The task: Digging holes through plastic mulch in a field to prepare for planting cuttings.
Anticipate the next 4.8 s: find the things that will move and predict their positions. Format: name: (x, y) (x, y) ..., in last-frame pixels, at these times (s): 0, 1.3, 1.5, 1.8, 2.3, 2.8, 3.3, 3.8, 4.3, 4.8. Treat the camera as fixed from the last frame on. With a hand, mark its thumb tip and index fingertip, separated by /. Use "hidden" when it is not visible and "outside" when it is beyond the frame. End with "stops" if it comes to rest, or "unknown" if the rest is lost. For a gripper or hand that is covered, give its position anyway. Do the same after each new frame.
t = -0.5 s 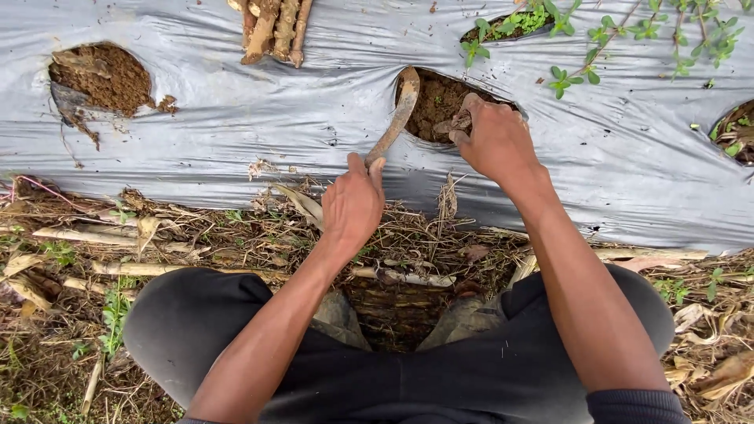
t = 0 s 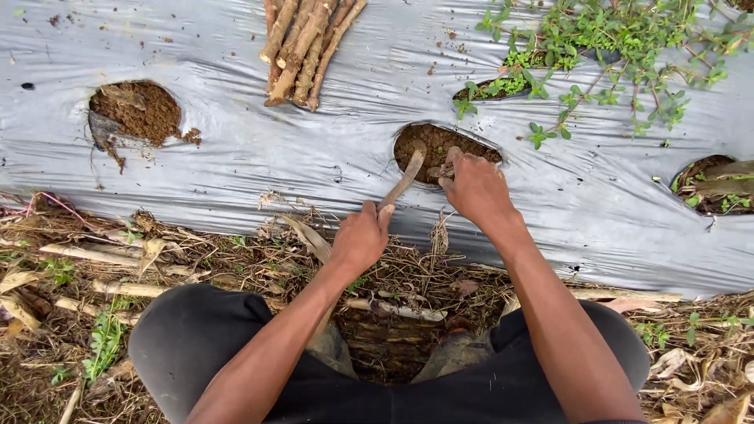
sickle with wooden handle: (372, 221) (375, 219) (371, 223) (376, 220) (371, 239) (386, 257) stops
left hand: (388, 215)/(380, 228) (389, 198)/(390, 213) (385, 209)/(381, 218) (387, 201)/(385, 217) (383, 226)/(382, 225) (391, 235)/(400, 245) (389, 221)/(401, 236) (396, 226)/(401, 240) (395, 220)/(404, 234) (400, 224)/(406, 243)
right hand: (448, 183)/(454, 162) (440, 188)/(449, 171) (438, 185)/(444, 170) (439, 183)/(448, 167) (438, 180)/(448, 163) (433, 206)/(444, 191) (430, 231)/(426, 200) (444, 211)/(449, 196) (436, 174)/(450, 155) (456, 177)/(458, 158)

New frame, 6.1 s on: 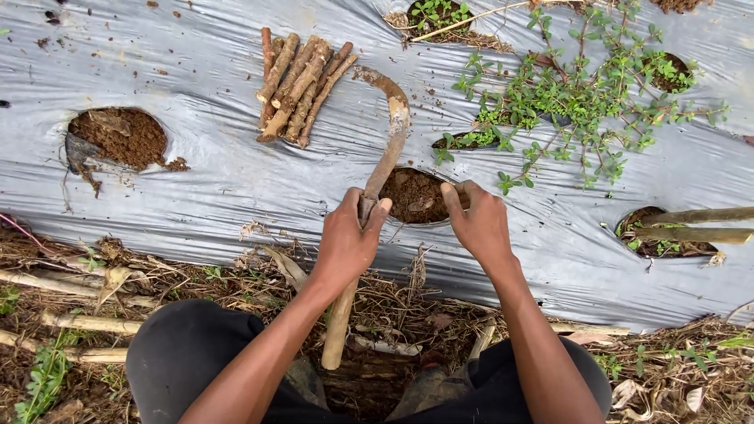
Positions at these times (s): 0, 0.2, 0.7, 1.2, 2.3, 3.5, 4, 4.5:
sickle with wooden handle: (365, 210) (328, 212) (309, 197) (313, 187) (295, 190) (201, 152) (196, 122) (199, 125)
left hand: (382, 215)/(375, 219) (341, 197)/(352, 210) (323, 161)/(331, 165) (323, 147)/(328, 152) (304, 150)/(308, 156) (190, 135)/(183, 129) (203, 128)/(166, 101) (313, 138)/(313, 135)
right hand: (446, 192)/(445, 203) (434, 234)/(436, 236) (395, 222)/(380, 209) (389, 215)/(387, 206) (400, 177)/(417, 171) (411, 183)/(424, 171) (402, 196)/(418, 176) (404, 208)/(412, 186)

